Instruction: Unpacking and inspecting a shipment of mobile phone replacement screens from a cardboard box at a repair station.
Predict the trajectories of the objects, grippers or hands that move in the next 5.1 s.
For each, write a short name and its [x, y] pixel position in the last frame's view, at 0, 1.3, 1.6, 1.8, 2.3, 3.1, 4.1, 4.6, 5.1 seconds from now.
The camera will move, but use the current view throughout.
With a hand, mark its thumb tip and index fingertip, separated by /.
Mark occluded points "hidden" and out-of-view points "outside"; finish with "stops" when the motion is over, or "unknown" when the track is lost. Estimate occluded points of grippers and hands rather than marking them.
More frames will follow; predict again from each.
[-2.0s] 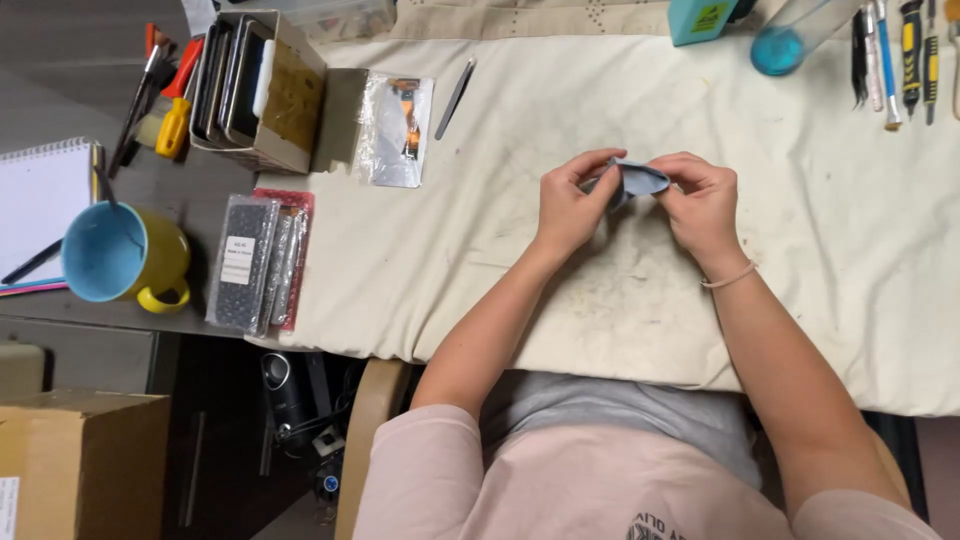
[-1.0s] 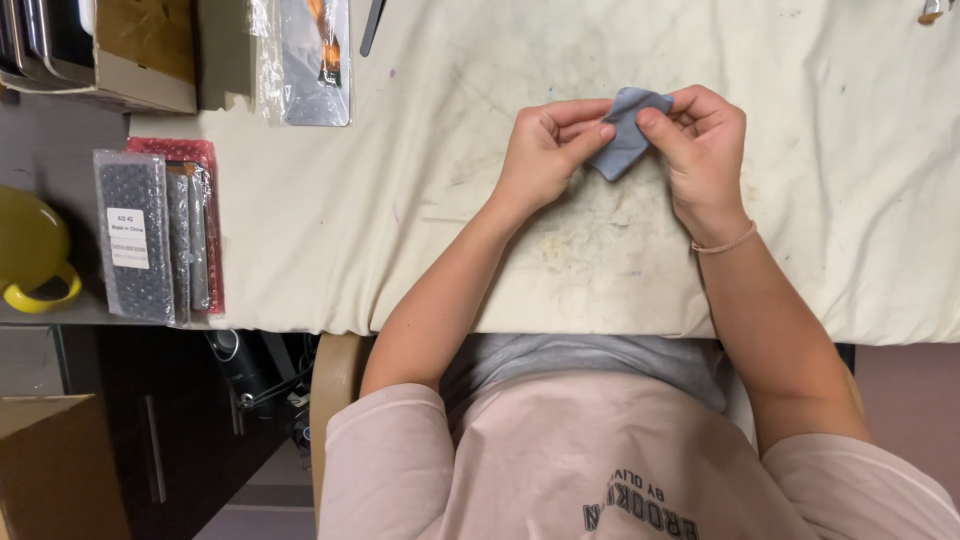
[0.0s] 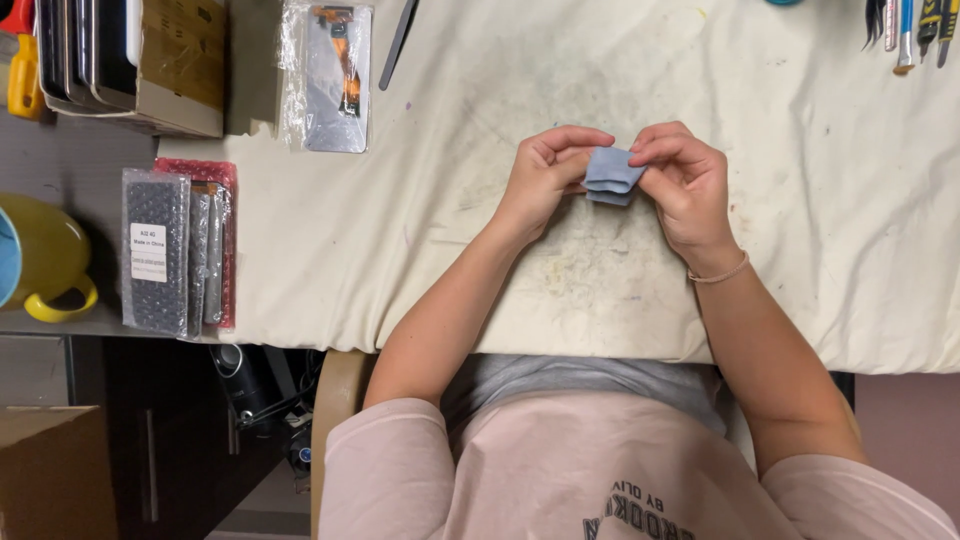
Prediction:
black tweezers: [399, 40] [399, 40] [414, 10] outside [819, 37] [864, 12] stops
cardboard shipping box: [53, 476] [53, 476] [53, 476] [53, 476] [53, 476] [53, 476] outside outside outside
left hand: [599, 156]/[610, 144] outside [408, 23]/[406, 22] [536, 14]/[535, 1] [673, 53]/[662, 30] [498, 215]/[505, 204] outside outside outside

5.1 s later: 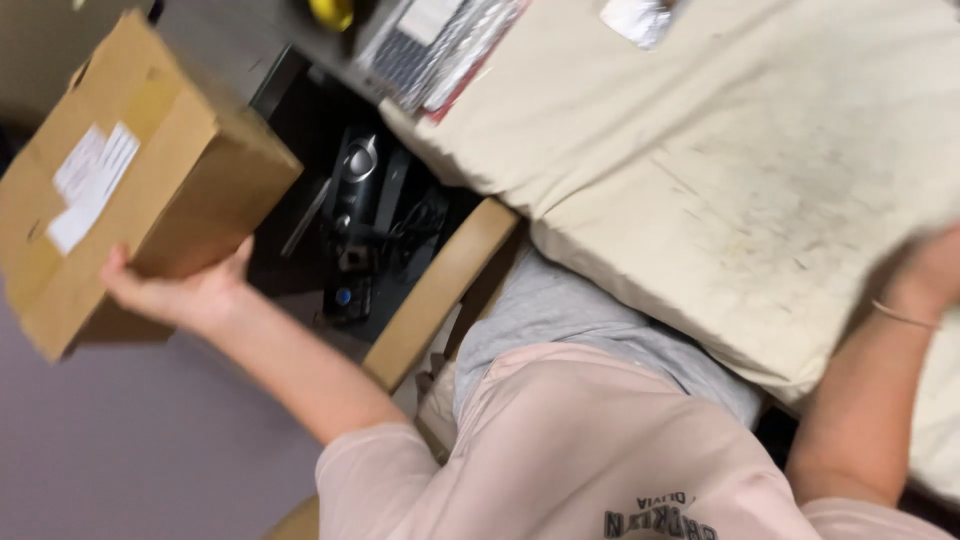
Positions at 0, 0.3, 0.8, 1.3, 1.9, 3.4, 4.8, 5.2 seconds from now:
cardboard shipping box: [138, 187] [177, 182] [177, 155] [208, 113] [855, 154] [903, 226] [864, 240] [891, 252]
left hand: [118, 250]/[127, 228] [145, 238]/[159, 219] [154, 233]/[160, 226] [144, 348]/[168, 244] [755, 249]/[743, 207] [794, 304]/[827, 175] [712, 223]/[750, 175] [747, 183]/[753, 111]
right hand: outside/[941, 239] [638, 148]/[644, 132] [238, 107]/[297, 88] [348, 181]/[353, 68] [952, 325]/[952, 263] [845, 363]/[862, 377] [955, 289]/[941, 252] outside/[929, 255]

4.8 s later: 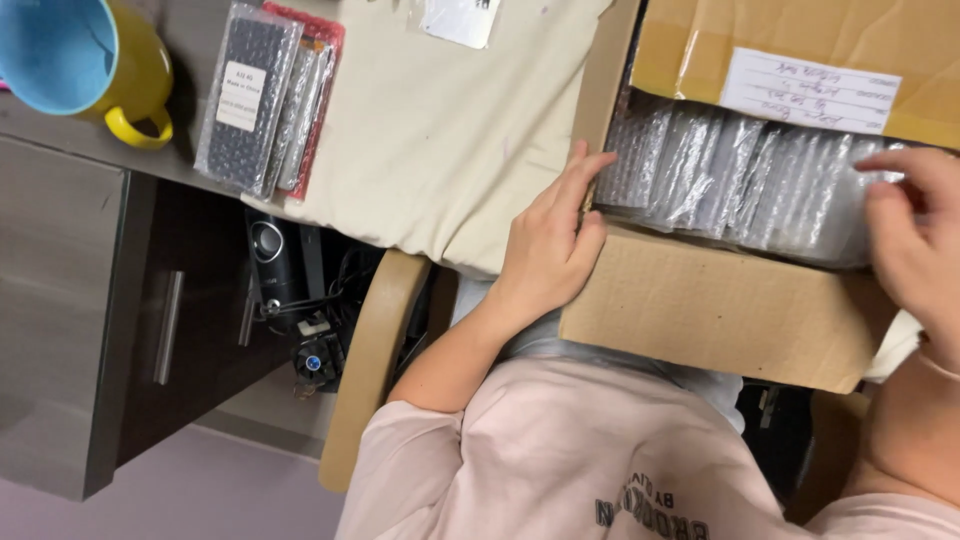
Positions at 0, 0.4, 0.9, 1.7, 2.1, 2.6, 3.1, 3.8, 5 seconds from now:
cardboard shipping box: [758, 172] [781, 177] [800, 164] [776, 151] [773, 144] stops
bubble-wrapped screen with white label: [633, 150] [633, 150] [633, 150] [633, 150] [633, 150] [633, 150] [633, 150] [644, 81] [652, 54]
left hand: [589, 220]/[607, 158] [613, 161]/[593, 82] [588, 123]/[628, 74] [607, 113]/[634, 38] [597, 120]/[633, 85] [645, 112]/[637, 93] [668, 111]/[600, 128] [659, 118]/[615, 86] [624, 35]/[643, 44]

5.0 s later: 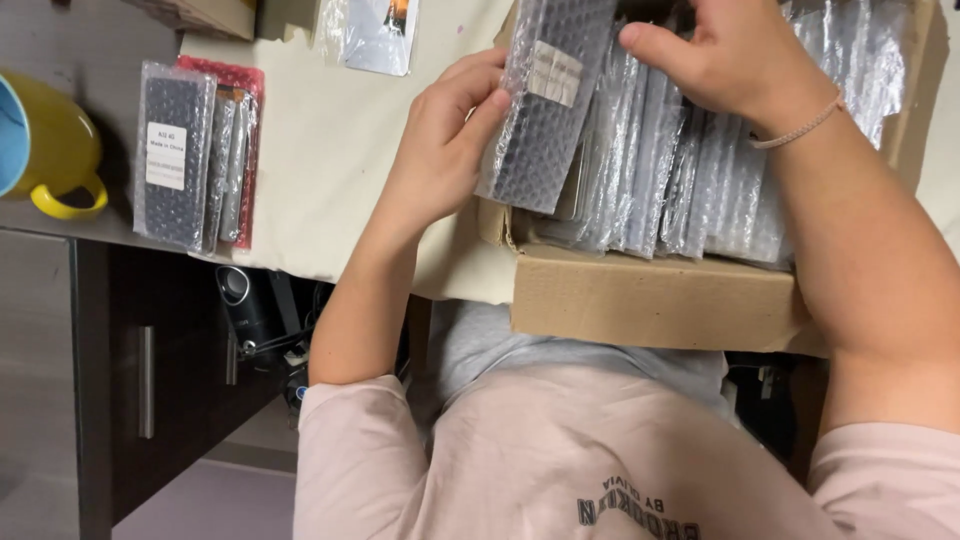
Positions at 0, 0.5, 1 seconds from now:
bubble-wrapped screen with white label: [543, 98] [598, 75] [551, 80]
left hand: [506, 87]/[535, 87] [611, 157]/[534, 33] [521, 107]/[529, 69]

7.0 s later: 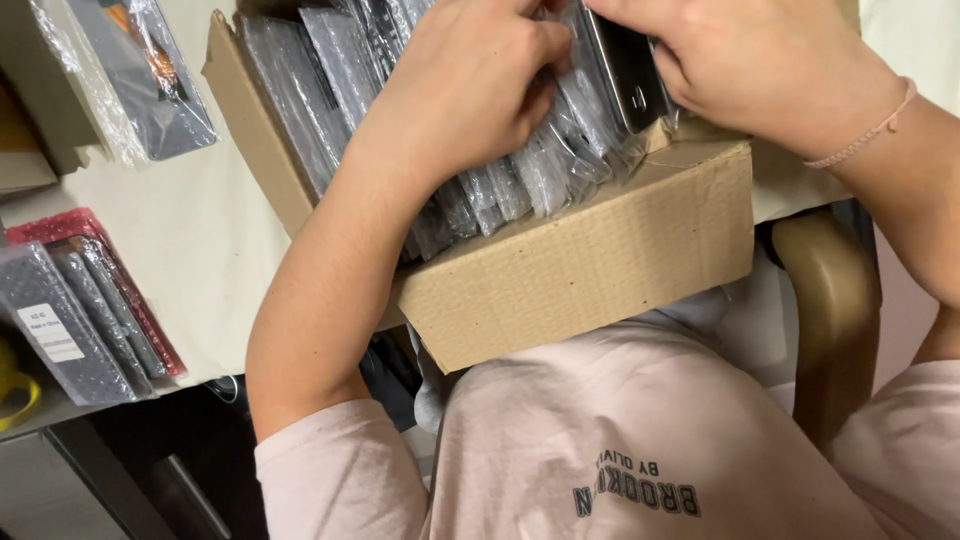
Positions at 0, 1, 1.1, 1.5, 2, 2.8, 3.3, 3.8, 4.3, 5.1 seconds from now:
dark phone screen in plastic sleeve: hidden hidden hidden hidden hidden outside outside outside [819, 16] outside
left hand: [545, 83]/[543, 74] [531, 83]/[548, 92] [530, 77]/[540, 96] [531, 78]/[569, 69] [535, 79]/[548, 77] [529, 79]/[552, 63] [537, 84]/[558, 55] [532, 82]/[559, 50] [532, 92]/[567, 21] [561, 88]/[589, 11]
right hand: [670, 32]/[601, 12] [623, 30]/outside [625, 20]/outside [601, 41]/outside [601, 36]/outside outside outside outside outside/[797, 2] [614, 32]/outside

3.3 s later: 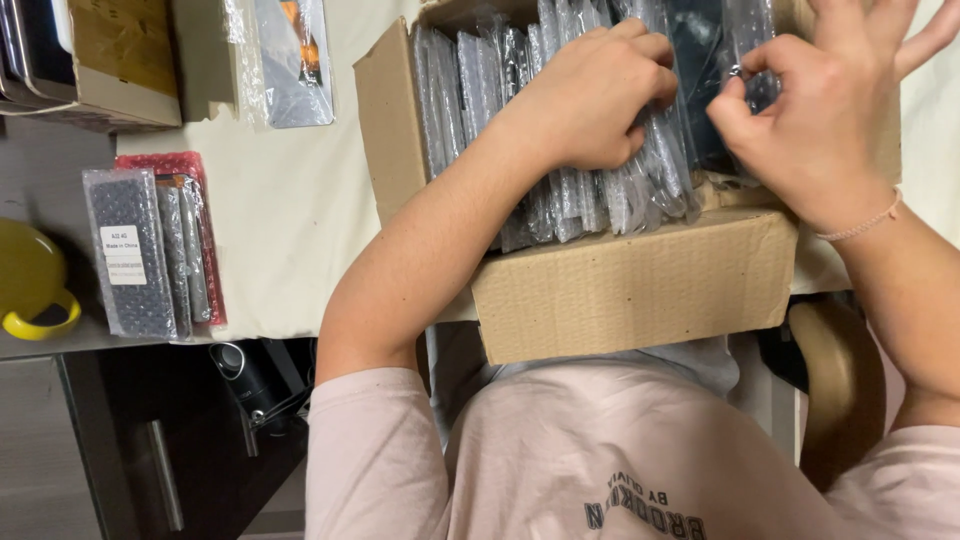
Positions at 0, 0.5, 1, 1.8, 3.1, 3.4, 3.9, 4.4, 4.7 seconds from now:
dark phone screen in plastic sleeve: [750, 67] [844, 85] [875, 114] [724, 67] [760, 31] [760, 31] [760, 31] [762, 73] [763, 97]
left hand: [634, 128]/[656, 110] [632, 125]/[658, 106] [629, 133]/[668, 86] [651, 137]/[686, 83] [637, 130]/[671, 108] [634, 131]/[650, 129] [638, 130]/[699, 72] [633, 126]/[654, 100] [671, 176]/[714, 96]
right hand: [742, 76]/[750, 78] [936, 13]/[904, 41] [935, 39]/[860, 100] [706, 101]/[746, 65] [743, 94]/[711, 58] [709, 90]/[737, 67] [708, 109]/[728, 83] [747, 88]/[723, 89] [778, 105]/[740, 106]

